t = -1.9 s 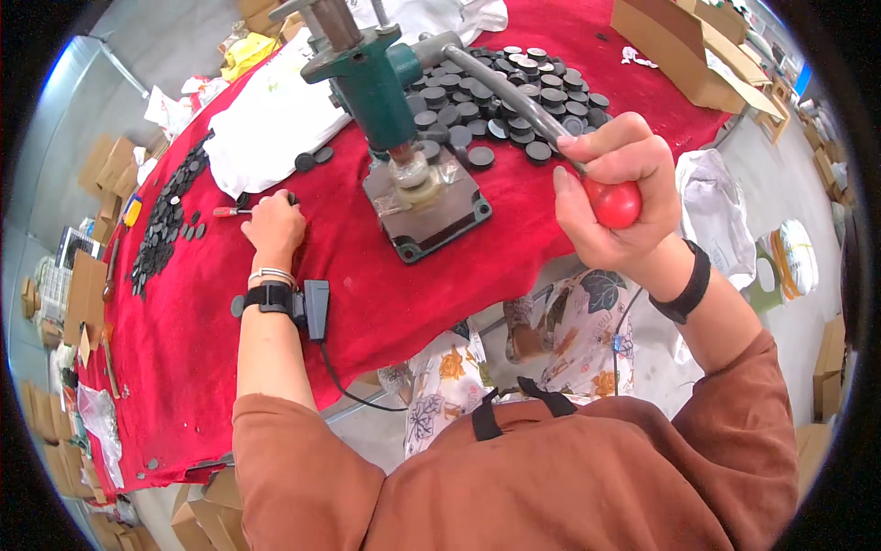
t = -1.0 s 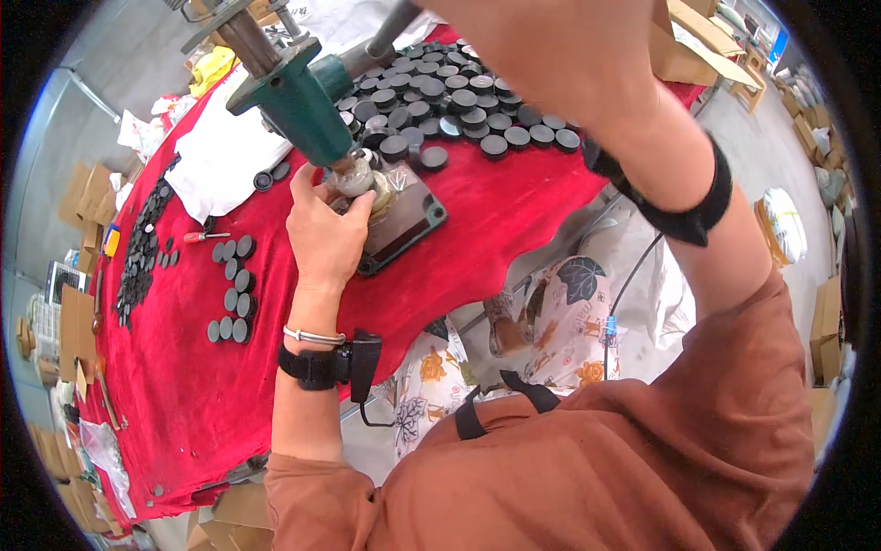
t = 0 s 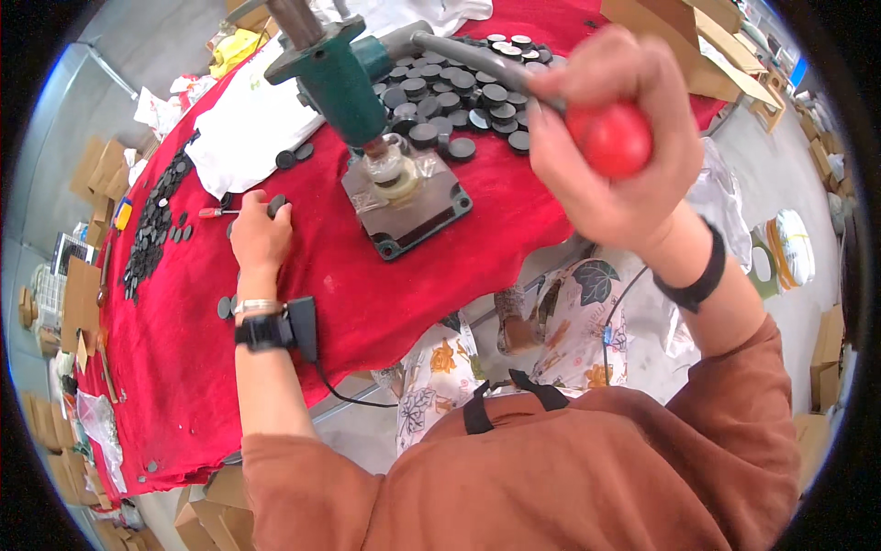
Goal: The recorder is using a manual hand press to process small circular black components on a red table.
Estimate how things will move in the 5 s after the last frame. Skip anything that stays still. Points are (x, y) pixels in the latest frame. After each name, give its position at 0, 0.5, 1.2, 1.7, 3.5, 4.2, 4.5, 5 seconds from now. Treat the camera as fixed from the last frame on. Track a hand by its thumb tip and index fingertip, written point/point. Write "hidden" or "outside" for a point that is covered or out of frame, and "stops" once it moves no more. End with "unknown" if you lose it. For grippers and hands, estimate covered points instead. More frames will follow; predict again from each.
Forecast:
press lever with red ball knob: (496, 66) (449, 24) (489, 90) (494, 94) (497, 92) outside outside (495, 91)
black round cap: (278, 207) (364, 186) (388, 179) (388, 179) hidden hidden hidden hidden
black round cap: hidden (275, 208) (235, 225) (316, 212) (393, 176) (393, 176) (393, 176) hidden
black round cap: hidden hidden hidden hidden (293, 210) (375, 203) (370, 187) (391, 180)
black round cap: hidden hidden hidden hidden hidden (285, 260) (285, 260) (309, 245)
left hand: (288, 204)/(265, 195) (387, 183)/(344, 152) (257, 212)/(226, 208) (326, 223)/(313, 197) (299, 217)/(278, 199) (377, 210)/(336, 176) (394, 179)/(333, 150) (335, 219)/(297, 191)
right hand: (542, 102)/(571, 89) outside (535, 172)/(579, 162) (532, 168)/(579, 154) (529, 159)/(568, 153) outside outside (508, 190)/(550, 176)

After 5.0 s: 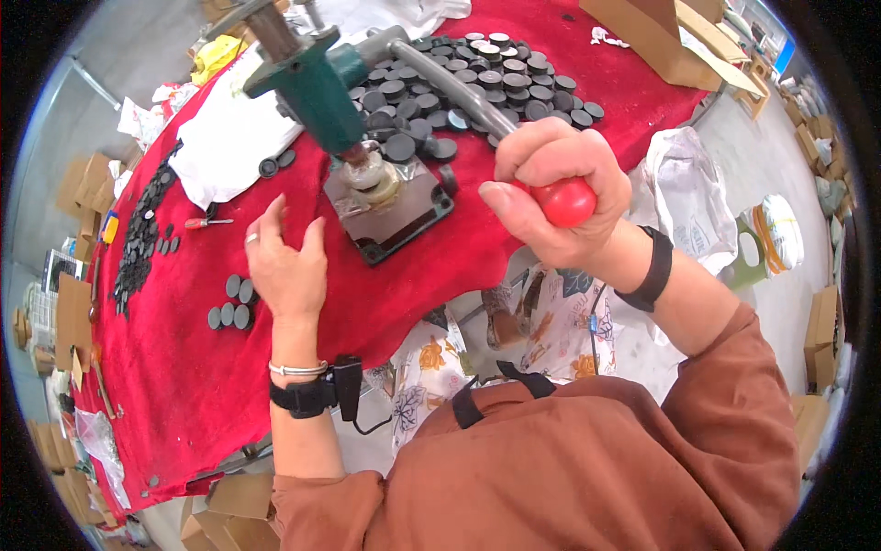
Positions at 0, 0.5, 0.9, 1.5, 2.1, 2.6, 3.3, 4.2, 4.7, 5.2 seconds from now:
press lever with red ball knob: (465, 96) (461, 56) (413, 32) (432, 41) (453, 55) (415, 16) (455, 59) (437, 39) (414, 44) (426, 37)
black round cap: (294, 253) (322, 235) (344, 201) (350, 191) (370, 182) (370, 182) hidden hidden hidden hidden
black round cap: (271, 236) (271, 236) (271, 236) (271, 236) (273, 231) (352, 195) (353, 191) (368, 184) stops
black round cap: hidden hidden (248, 293) (248, 293) (248, 293) (248, 293) (248, 293) (248, 293) (248, 293) (273, 272)
left hand: (318, 225)/(280, 199) (319, 229)/(315, 210) (376, 193)/(356, 186) (382, 186)/(352, 172) (285, 224)/(273, 204) (366, 201)/(359, 183) (379, 188)/(357, 177) (459, 137)/(454, 123) (359, 259)/(332, 232) (277, 284)/(267, 258)
right hand: (481, 193)/(521, 178) (497, 87)/(529, 78) (429, 3)/outside (466, 51)/(505, 32) (491, 86)/(522, 75) outside (497, 111)/(525, 105) (472, 75)/(503, 42) (450, 18)/outside (481, 29)/(515, 7)

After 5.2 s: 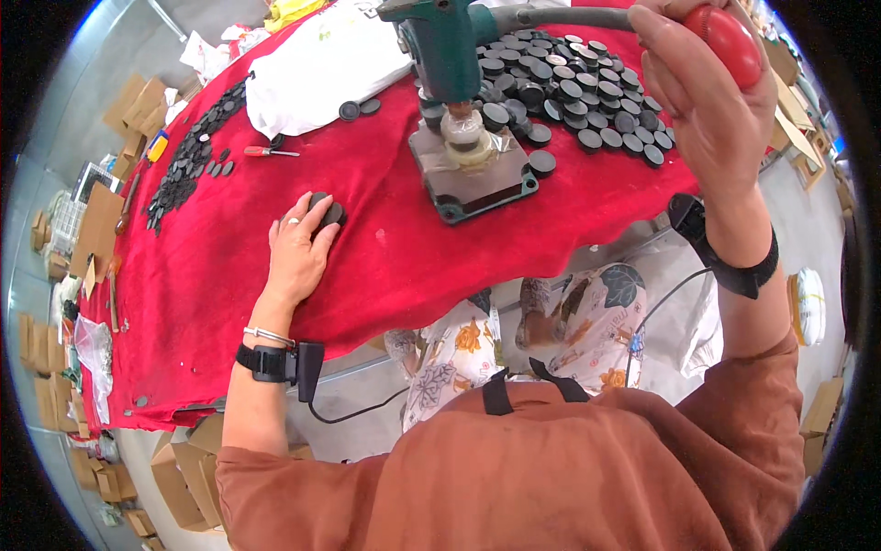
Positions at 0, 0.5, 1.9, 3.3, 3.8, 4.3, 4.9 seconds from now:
press lever with red ball knob: (592, 17) (590, 16) (583, 17) outside (609, 4) (594, 87) outside
black round cap: (332, 214) (364, 181) (430, 149) (457, 141) (457, 141) hidden hidden
black round cap: hidden hidden (426, 200) (479, 143) (478, 141) (487, 141) (487, 141)
left hand: (331, 228)/(326, 200) (371, 201)/(362, 170) (464, 147)/(450, 132) (438, 160)/(396, 123) (462, 146)/(404, 110) (375, 184)/(342, 164) (349, 206)/(331, 188)
right hand: (641, 28)/(672, 22) (626, 30)/(660, 24) (636, 17)/(656, 31) unknown

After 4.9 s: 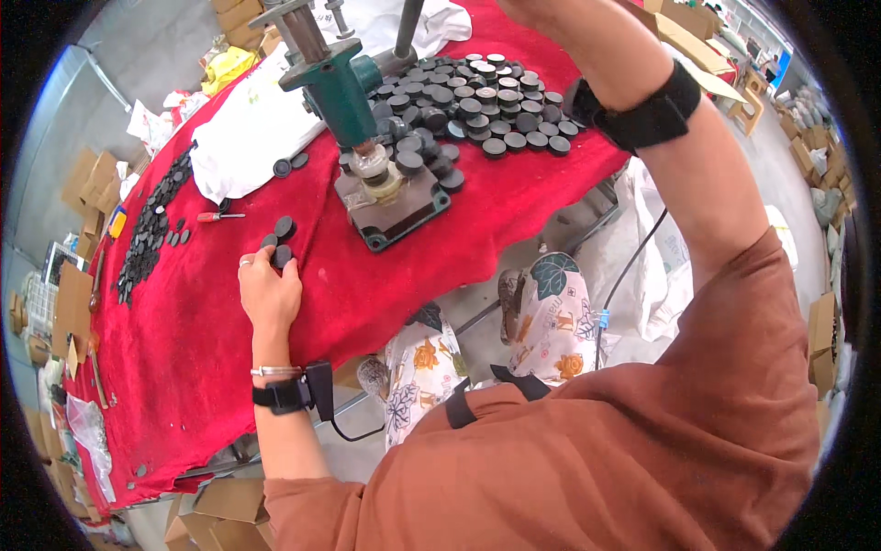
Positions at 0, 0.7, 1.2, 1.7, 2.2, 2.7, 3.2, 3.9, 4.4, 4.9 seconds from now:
press lever with red ball knob: (409, 22) (410, 35) (454, 97) (410, 30) (403, 26) (418, 35) (451, 102) (398, 28) (400, 31) (419, 53)
black round cap: (281, 256) (361, 180) (377, 170) (377, 170) hidden hidden hidden hidden hidden hidden
black round cap: (285, 227) (285, 227) (285, 227) (285, 227) (362, 184) (360, 187) (380, 176) (380, 176) (380, 176) hidden
black round cap: (268, 242) (268, 242) (268, 242) (268, 242) (268, 242) (268, 242) (301, 228) (353, 208) (362, 190) (355, 195)
left hand: (292, 255)/(275, 242) (376, 184)/(338, 158) (327, 212)/(303, 192) (290, 231)/(278, 213) (368, 193)/(330, 165) (379, 185)/(329, 160) (312, 225)/(285, 205) (354, 217)/(312, 188) (375, 189)/(320, 172) (377, 186)/(319, 170)
right hand: outside outside (478, 175)/(505, 155) outside outside outside (471, 185)/(495, 162) outside outside (442, 41)/(452, 45)

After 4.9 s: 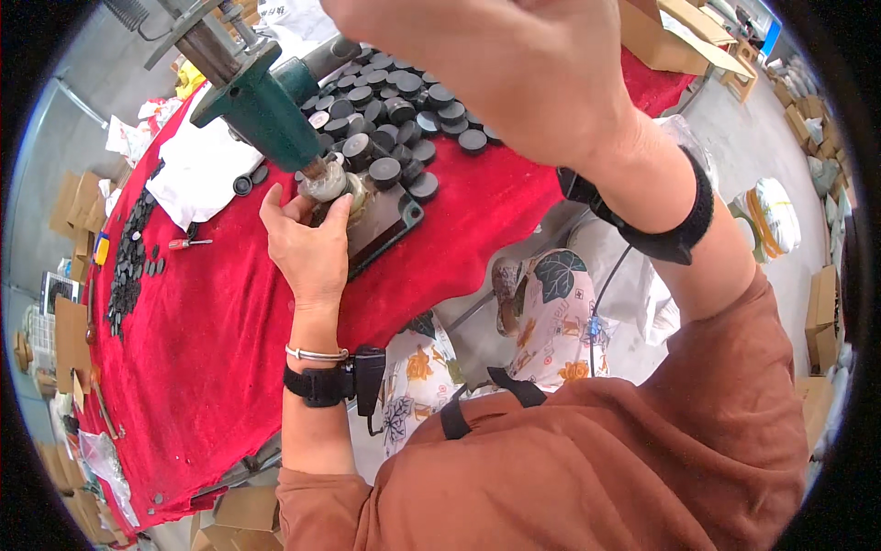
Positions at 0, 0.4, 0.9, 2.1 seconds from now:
press lever with red ball knob: (337, 51) (398, 73) (407, 95) (334, 61)
black round cap: (321, 211) (318, 216) (343, 193) (294, 292)
left hand: (344, 198)/(279, 186) (339, 202)/(273, 187) (324, 228)/(277, 208) (288, 303)/(276, 264)
right hand: (364, 26)/(383, 30) (441, 160)/(466, 123) (438, 195)/(473, 167) (379, 196)/(378, 184)

